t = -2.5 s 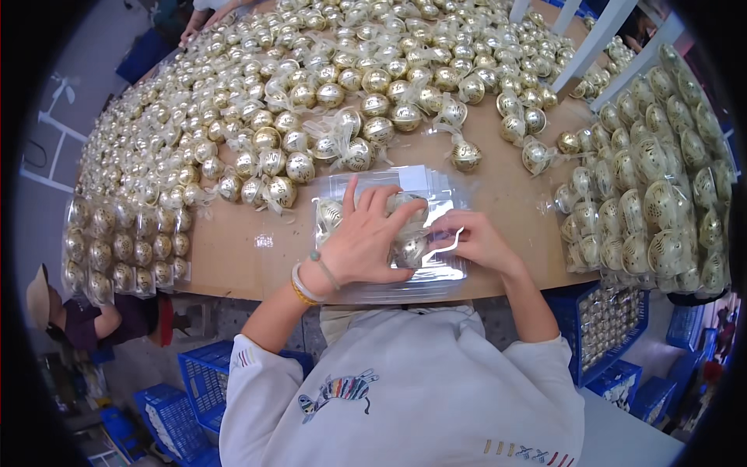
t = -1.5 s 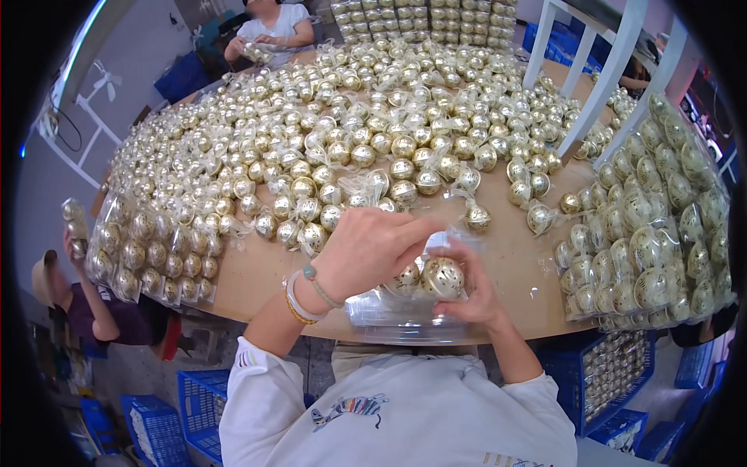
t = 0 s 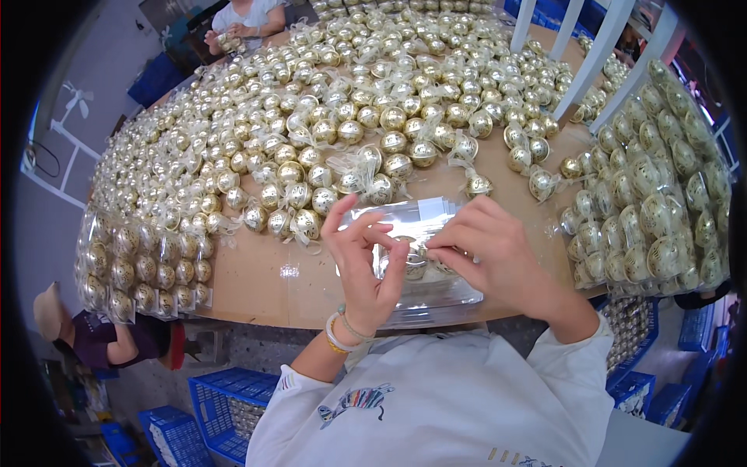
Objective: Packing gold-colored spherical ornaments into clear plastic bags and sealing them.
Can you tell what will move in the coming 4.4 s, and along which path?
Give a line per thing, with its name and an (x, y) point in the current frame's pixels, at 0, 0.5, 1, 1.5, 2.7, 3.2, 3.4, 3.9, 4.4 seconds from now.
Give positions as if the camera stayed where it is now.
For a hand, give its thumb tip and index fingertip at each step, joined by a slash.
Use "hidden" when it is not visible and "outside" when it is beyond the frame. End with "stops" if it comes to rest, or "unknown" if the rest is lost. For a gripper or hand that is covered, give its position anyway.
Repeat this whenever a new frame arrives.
clear plastic package of gold ornaments: (418, 257) (452, 260) (681, 184) (681, 191) stops
clear plastic package with label: hidden hidden (443, 248) (441, 244) (418, 242) (415, 266) (410, 266) (405, 222) (419, 220)
left hand: (396, 241)/(382, 216) (435, 276)/(431, 247) (448, 231)/(435, 186) (446, 228)/(429, 200) (429, 229)/(415, 206) (419, 280)/(413, 241) (431, 316)/(444, 279) (326, 268)/(325, 165) (369, 180)/(375, 168)
right hand: (439, 253)/(438, 239) (444, 285)/(469, 254) (679, 245)/(710, 179) (477, 242)/(482, 220) (431, 259)/(420, 244) (423, 265)/(426, 227) (429, 258)/(429, 221) (425, 243)/(473, 158) (435, 255)/(466, 196)

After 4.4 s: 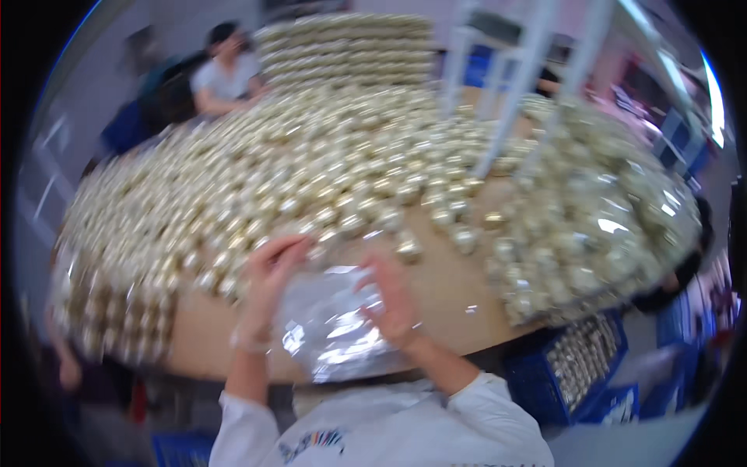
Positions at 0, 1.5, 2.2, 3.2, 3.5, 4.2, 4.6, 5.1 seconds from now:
clear plastic package with label: (333, 286) (356, 317) (337, 320) (300, 319) (335, 327) (349, 333) (342, 332) (342, 331)
gold ball ornament with ribbon: (352, 215) (352, 215) (352, 215) (352, 215) (357, 203) (407, 312) (387, 317) (306, 325)
left hand: (290, 256)/(295, 245) (346, 332)/(347, 330) (328, 308)/(318, 289) (280, 341)/(272, 324) (302, 341)/(275, 313) (332, 369)/(320, 316) (328, 368)/(308, 314) (338, 371)/(326, 322)
right hand: (349, 314)/(367, 261) (377, 324)/(368, 315) (362, 318)/(356, 309) (368, 207)/(372, 195) (363, 208)/(362, 191) (417, 322)/(413, 295) (406, 318)/(405, 288) (325, 342)/(310, 320)

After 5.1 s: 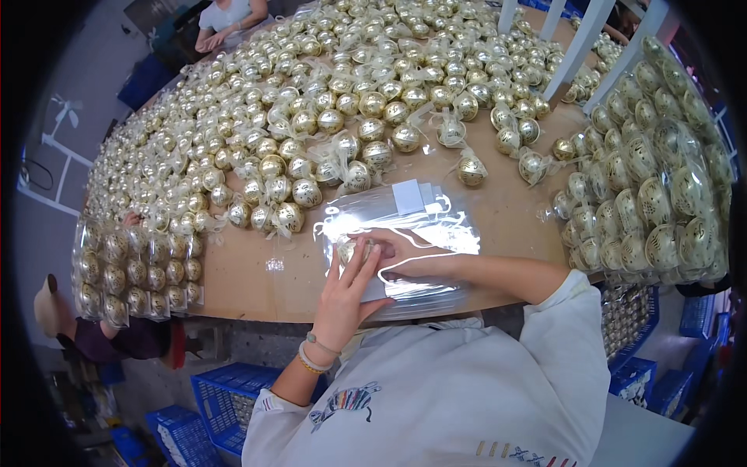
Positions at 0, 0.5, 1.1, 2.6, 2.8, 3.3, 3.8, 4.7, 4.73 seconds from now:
gold ball ornament with ribbon: (356, 251) (336, 242) stops
gold ball ornament with ribbon: (472, 172) (485, 184) (372, 273) hidden hidden hidden hidden hidden hidden
gold ball ornament with ribbon: (405, 138) (405, 138) (405, 138) (395, 241) (378, 236) stops
gold ball ornament with ribbon: (345, 146) (345, 146) (345, 146) (345, 146) (345, 146) (350, 131) (432, 259) (386, 278) (386, 278)
gold ball ornament with ribbon: (376, 155) (376, 155) (376, 155) (376, 155) (376, 155) (376, 155) (376, 155) (389, 151) (391, 152)
left hand: (388, 304)/(380, 249) (388, 300)/(338, 232) (405, 305)/(394, 252) (403, 304)/(398, 250) (407, 301)/(397, 251) (408, 296)/(399, 254) (401, 292)/(398, 235) (407, 295)/(414, 242) (405, 296)/(412, 241)
right hand: (377, 272)/(361, 243) (478, 199)/(490, 167) (390, 290)/(384, 268) (409, 254)/(404, 226) (441, 219)/(434, 220) (368, 153)/(358, 119) (442, 278)/(436, 246) (400, 167)/(379, 154) (407, 166)/(389, 148)

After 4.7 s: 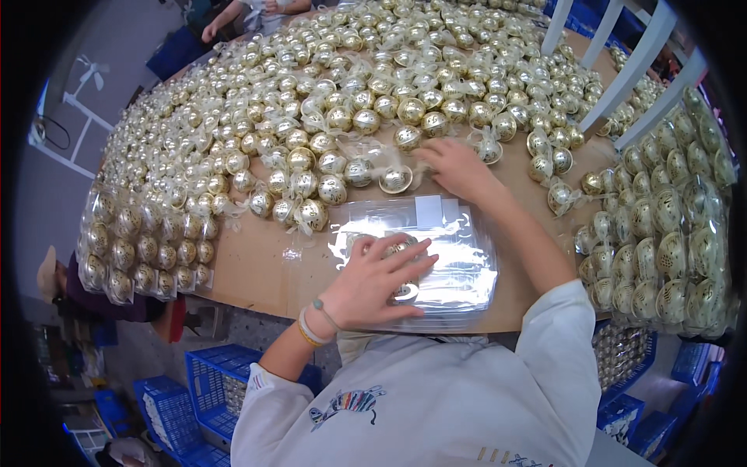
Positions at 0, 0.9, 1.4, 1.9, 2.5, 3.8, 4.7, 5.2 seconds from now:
clear plastic package with label: (409, 263) (409, 261) (407, 256) (406, 259) (410, 248) (431, 248) stops
gold ball ornament with ribbon: (404, 288) (404, 288) hidden hidden (410, 273) hidden hidden hidden
gold ball ornament with ribbon: (425, 162) (431, 243) (431, 243) (431, 243) (428, 219) (408, 242) (411, 250) hidden
gold ball ornament with ribbon: (394, 179) (394, 179) (429, 164) stops
gold ball ornament with ribbon: (360, 172) (360, 172) (360, 172) (456, 166) (445, 260) (457, 248) (455, 251) hidden
left hand: (420, 309)/(436, 256) (428, 311)/(438, 262) (429, 303)/(434, 259) (428, 306)/(435, 263) (439, 290)/(405, 211) (401, 280)/(366, 225) (403, 285)/(393, 266) (429, 254)/(419, 246)
right hand: (437, 177)/(422, 157) (480, 219)/(480, 199) (423, 174)/(423, 140) (445, 196)/(456, 159) (480, 266)/(489, 237) (438, 277)/(495, 249) (467, 275)/(474, 255) (458, 270)/(453, 252)

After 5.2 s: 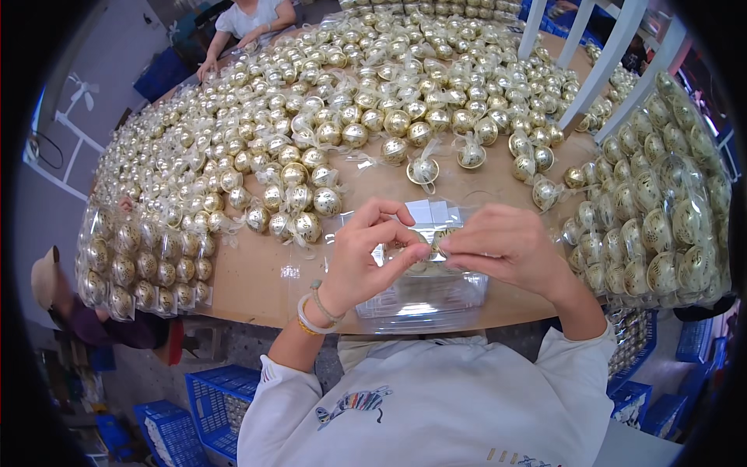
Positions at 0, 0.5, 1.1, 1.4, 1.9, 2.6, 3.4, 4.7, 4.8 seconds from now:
clear plastic package with label: (427, 251) (419, 249) (440, 261) (679, 212) (708, 192) stops
clear plastic package with label: hidden hidden hidden hidden (428, 254) (430, 256) (425, 268) (403, 271) (406, 267)
left hand: (424, 255)/(414, 248) (413, 222)/(404, 219) (433, 275)/(442, 259) (450, 228)/(442, 172) (433, 226)/(421, 192) (431, 214)/(424, 212) (415, 242)/(398, 232) (419, 329)/(438, 300) (418, 327)/(438, 301)
right hand: (453, 268)/(447, 250) (437, 247)/(439, 234) (401, 296)/(475, 255) (632, 280)/(719, 236) (588, 265)/(615, 238) (449, 250)/(452, 238) (479, 290)/(424, 251) (425, 262)/(423, 233) (442, 254)/(439, 227)

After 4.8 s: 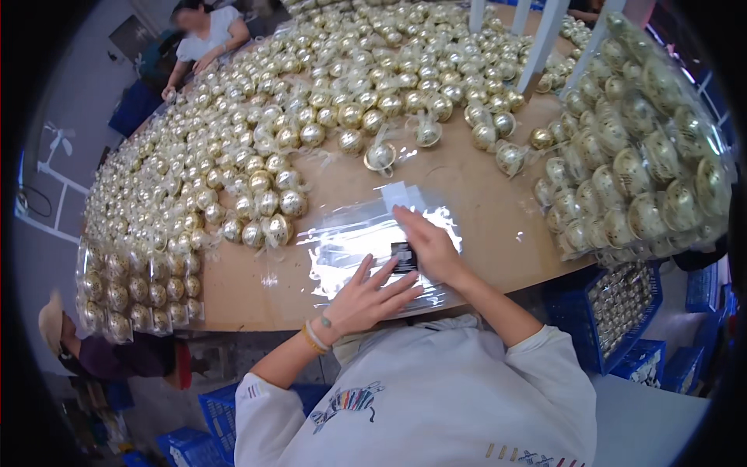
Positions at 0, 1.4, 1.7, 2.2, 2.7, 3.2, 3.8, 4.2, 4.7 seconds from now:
clear plastic package with label: (376, 255) (384, 253) (394, 265) (379, 264) (378, 269) (372, 249) (387, 259) (386, 260) (385, 252)
gold ball ornament with ribbon: (379, 156) (379, 156) (379, 156) (379, 156) (379, 156) (379, 156) (478, 221) (376, 271) (345, 251)
left hand: (397, 313)/(412, 284) (360, 284)/(353, 270) (392, 285)/(386, 277) (367, 259)/(354, 234) (398, 316)/(391, 297) (339, 263)/(334, 243) (363, 302)/(354, 241) (375, 306)/(362, 246) (381, 302)/(369, 250)
right hand: (410, 236)/(403, 210) (433, 255)/(434, 248) (421, 282)/(412, 270) (419, 268)/(404, 253) (412, 303)/(403, 277) (379, 203)/(378, 184) (473, 230)/(479, 191) (383, 291)/(375, 254) (454, 187)/(455, 189)

